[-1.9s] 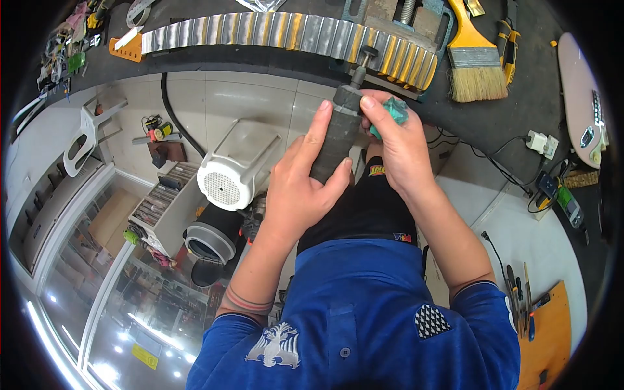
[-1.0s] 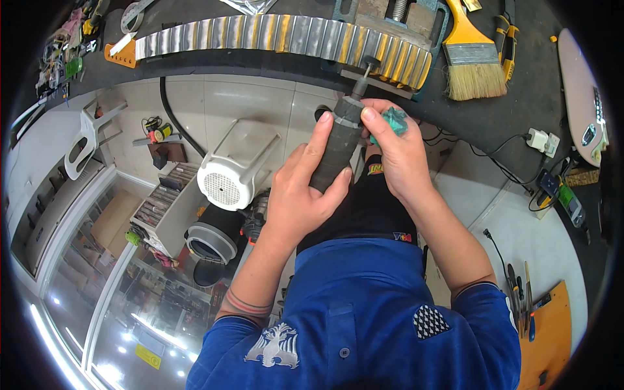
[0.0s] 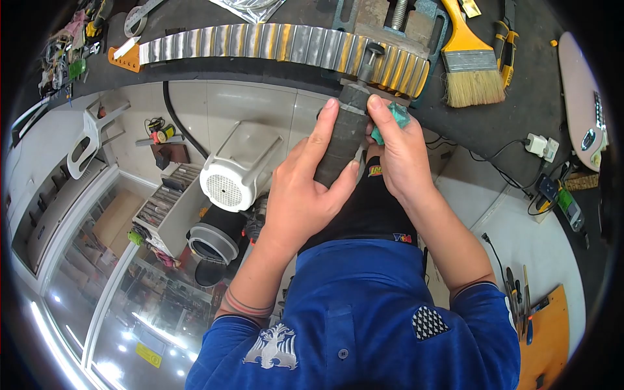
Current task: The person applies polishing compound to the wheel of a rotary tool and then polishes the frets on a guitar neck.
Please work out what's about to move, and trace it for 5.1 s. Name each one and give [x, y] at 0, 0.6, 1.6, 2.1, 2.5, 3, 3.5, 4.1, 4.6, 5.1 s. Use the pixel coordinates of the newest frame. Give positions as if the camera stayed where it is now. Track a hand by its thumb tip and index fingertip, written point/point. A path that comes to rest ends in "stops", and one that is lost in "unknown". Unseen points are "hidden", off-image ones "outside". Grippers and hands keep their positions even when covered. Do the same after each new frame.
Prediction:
dark grey rotary tool: [344, 134] [346, 126] [340, 143] [344, 135] [345, 131] [343, 163] [349, 158] [348, 158] [355, 135] [359, 131]
green polishing compound block: [397, 116] [398, 114] [396, 121] [399, 117] [402, 113] [398, 144] [403, 138] [402, 138] [409, 119] [412, 120]
left hand: [348, 168]/[329, 100] [348, 159]/[329, 91] [343, 174]/[323, 113] [344, 166]/[326, 101] [348, 162]/[328, 95] [345, 190]/[326, 133] [350, 185]/[332, 128] [351, 186]/[332, 129] [356, 170]/[337, 102] [358, 166]/[341, 97]
right hand: [372, 97]/[359, 104] [376, 87]/[360, 101] [364, 108]/[356, 110] [370, 98]/[359, 102] [371, 92]/[362, 99] [368, 132]/[360, 135] [372, 127]/[366, 130] [373, 127]/[366, 131] [382, 101]/[370, 109] [389, 96]/[373, 105]

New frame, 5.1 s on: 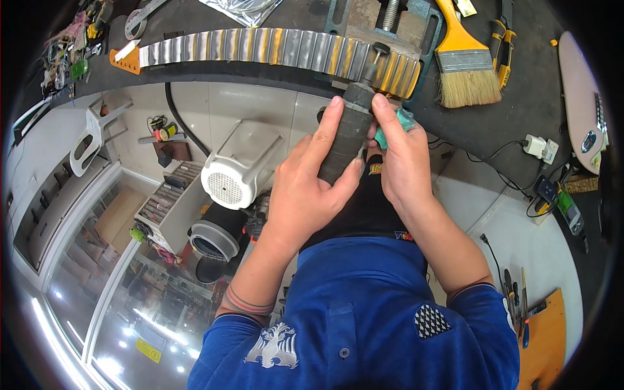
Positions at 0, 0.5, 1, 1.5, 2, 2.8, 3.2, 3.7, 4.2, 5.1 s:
dark grey rotary tool: [349, 133] [347, 139] [345, 139] [340, 151] [347, 159] [348, 154] [352, 144] [357, 135] [354, 138] [348, 151]
green polishing compound block: [403, 121] [400, 126] [396, 126] [392, 133] [397, 143] [401, 135] [404, 125] [408, 121] [406, 122] [401, 133]
right hand: [378, 97]/[364, 107] [376, 104]/[362, 117] [371, 106]/[360, 123] [365, 120]/[357, 135] [373, 129]/[363, 140] [373, 123]/[367, 137] [380, 109]/[371, 126] [387, 98]/[372, 116] [382, 103]/[371, 123] [375, 120]/[367, 135]

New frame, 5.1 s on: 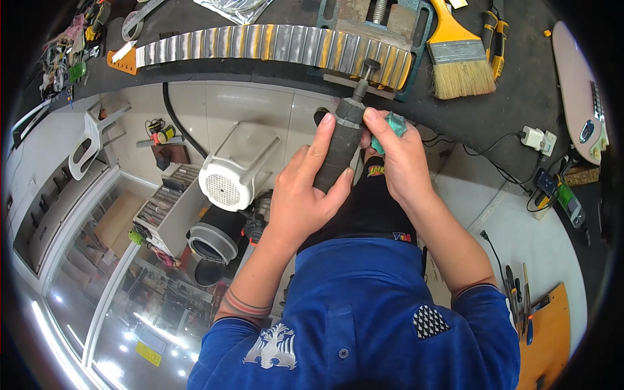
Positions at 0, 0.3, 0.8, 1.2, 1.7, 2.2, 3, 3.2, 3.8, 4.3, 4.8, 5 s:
dark grey rotary tool: [341, 144] [339, 152] [347, 155] [347, 151] [352, 150] [353, 145] [354, 134] [348, 152] [347, 147] [353, 155] [352, 160] [354, 154]
green polishing compound block: [395, 125] [392, 132] [399, 136] [401, 130] [405, 131] [405, 122] [406, 116] [402, 131] [402, 126] [406, 136] [403, 139] [406, 133]
right hand: [368, 112]/[360, 128] [365, 120]/[359, 134] [373, 122]/[365, 134] [372, 120]/[366, 132] [377, 118]/[369, 129] [381, 107]/[372, 120] [381, 100]/[374, 121] [376, 116]/[370, 134] [374, 116]/[367, 129] [381, 122]/[372, 136] stops

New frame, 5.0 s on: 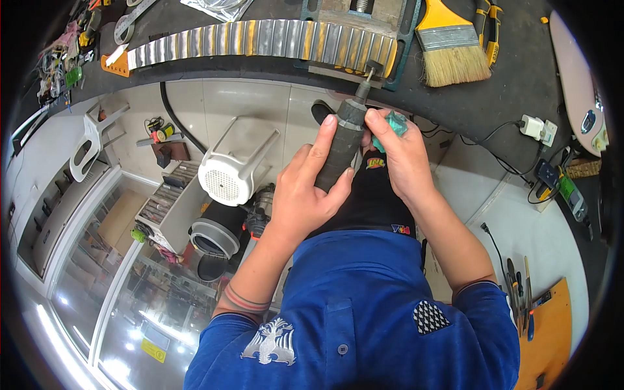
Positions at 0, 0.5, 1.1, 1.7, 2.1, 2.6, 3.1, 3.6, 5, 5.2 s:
dark grey rotary tool: [342, 145] [342, 150] [349, 126] [352, 122] [325, 169] [275, 209] [205, 265] [169, 304] [326, 161] [339, 151]
green polishing compound block: [396, 123] [395, 125] [405, 104] [406, 102] [423, 125] [397, 82] [392, 82] [379, 73] [408, 122] [414, 115]
left hand: [343, 174]/[326, 116] [343, 177]/[327, 118] [353, 160]/[333, 92] [353, 157]/[334, 89] [335, 194]/[298, 139] [287, 229]/[242, 182] [228, 281]/[173, 242] [193, 315]/[133, 287] [344, 183]/[305, 140] [360, 162]/[324, 109]
right hand: [366, 114]/[361, 127] [369, 114]/[363, 127] [378, 88]/[370, 108] [378, 86]/[369, 106] [387, 112]/[394, 109] [365, 73]/[393, 63] [368, 73]/[398, 72] [374, 73]/[393, 71] [383, 120]/[400, 117] [382, 115]/[382, 107]

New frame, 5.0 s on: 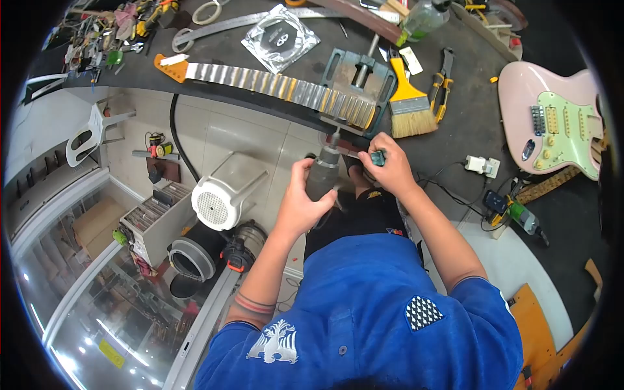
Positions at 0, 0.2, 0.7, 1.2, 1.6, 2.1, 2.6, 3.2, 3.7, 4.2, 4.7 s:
dark grey rotary tool: [324, 175] [333, 170] [341, 172] [341, 171] [342, 170] [345, 162] [349, 153] [349, 153] [345, 161] [346, 163] [344, 169]
green polishing compound block: [377, 158] [382, 154] [376, 161] [376, 160] [376, 159] [379, 153] [382, 146] [383, 146] [381, 152] [380, 155] [377, 159]
left hand: [334, 191]/[313, 161] [345, 178]/[327, 143] [349, 183]/[337, 147] [350, 182]/[339, 146] [351, 180]/[340, 144] [355, 173]/[343, 138] [360, 162]/[347, 126] [360, 162]/[347, 126] unknown
right hand: [361, 156]/[372, 155] [361, 152]/[361, 148] [355, 160]/[354, 155] [354, 156]/[355, 154] [355, 156]/[355, 154] [358, 148]/[356, 151] [364, 136]/[360, 143] [364, 137]/[360, 144] [361, 143]/[359, 150] [360, 149]/[358, 154] [358, 153]/[356, 156]

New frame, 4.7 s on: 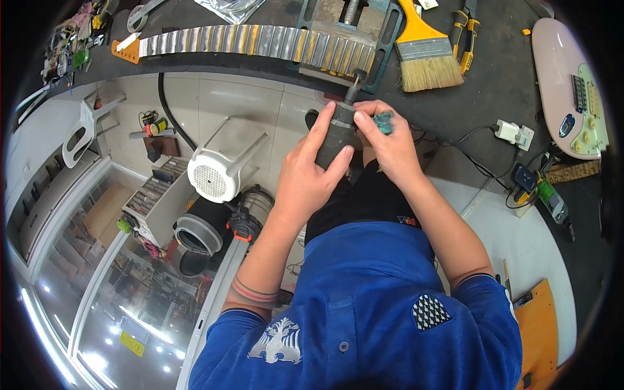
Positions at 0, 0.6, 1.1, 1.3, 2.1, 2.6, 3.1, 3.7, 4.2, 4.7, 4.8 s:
dark grey rotary tool: [336, 136] [312, 168] [143, 221] [130, 162] [84, 192] [158, 59] [280, 47] [284, 50] [283, 56] [283, 49] [284, 48]
green polishing compound block: [383, 122] [376, 152] [358, 119] [313, 81] [188, 236] [281, 174] [275, 102] [278, 98] [276, 103] [277, 97] [278, 97]
left hand: [349, 152]/[330, 104] [326, 183]/[302, 134] [141, 251]/[145, 175] [135, 191]/[135, 121] [89, 218]/[85, 164] [145, 101]/[181, 19] [253, 64]/[310, 28] [261, 66]/[310, 31] [258, 69]/[309, 36] [258, 64]/[307, 30] [257, 63]/[305, 29]
right hand: [355, 114]/[353, 117] [347, 154]/[348, 153] [326, 140]/[347, 103] [279, 94]/[299, 65] [164, 216]/[190, 214] [259, 159]/[282, 155] [265, 84]/[312, 72] [269, 81]/[316, 70] [266, 86]/[314, 74] [267, 80]/[312, 68] [267, 79]/[313, 66]

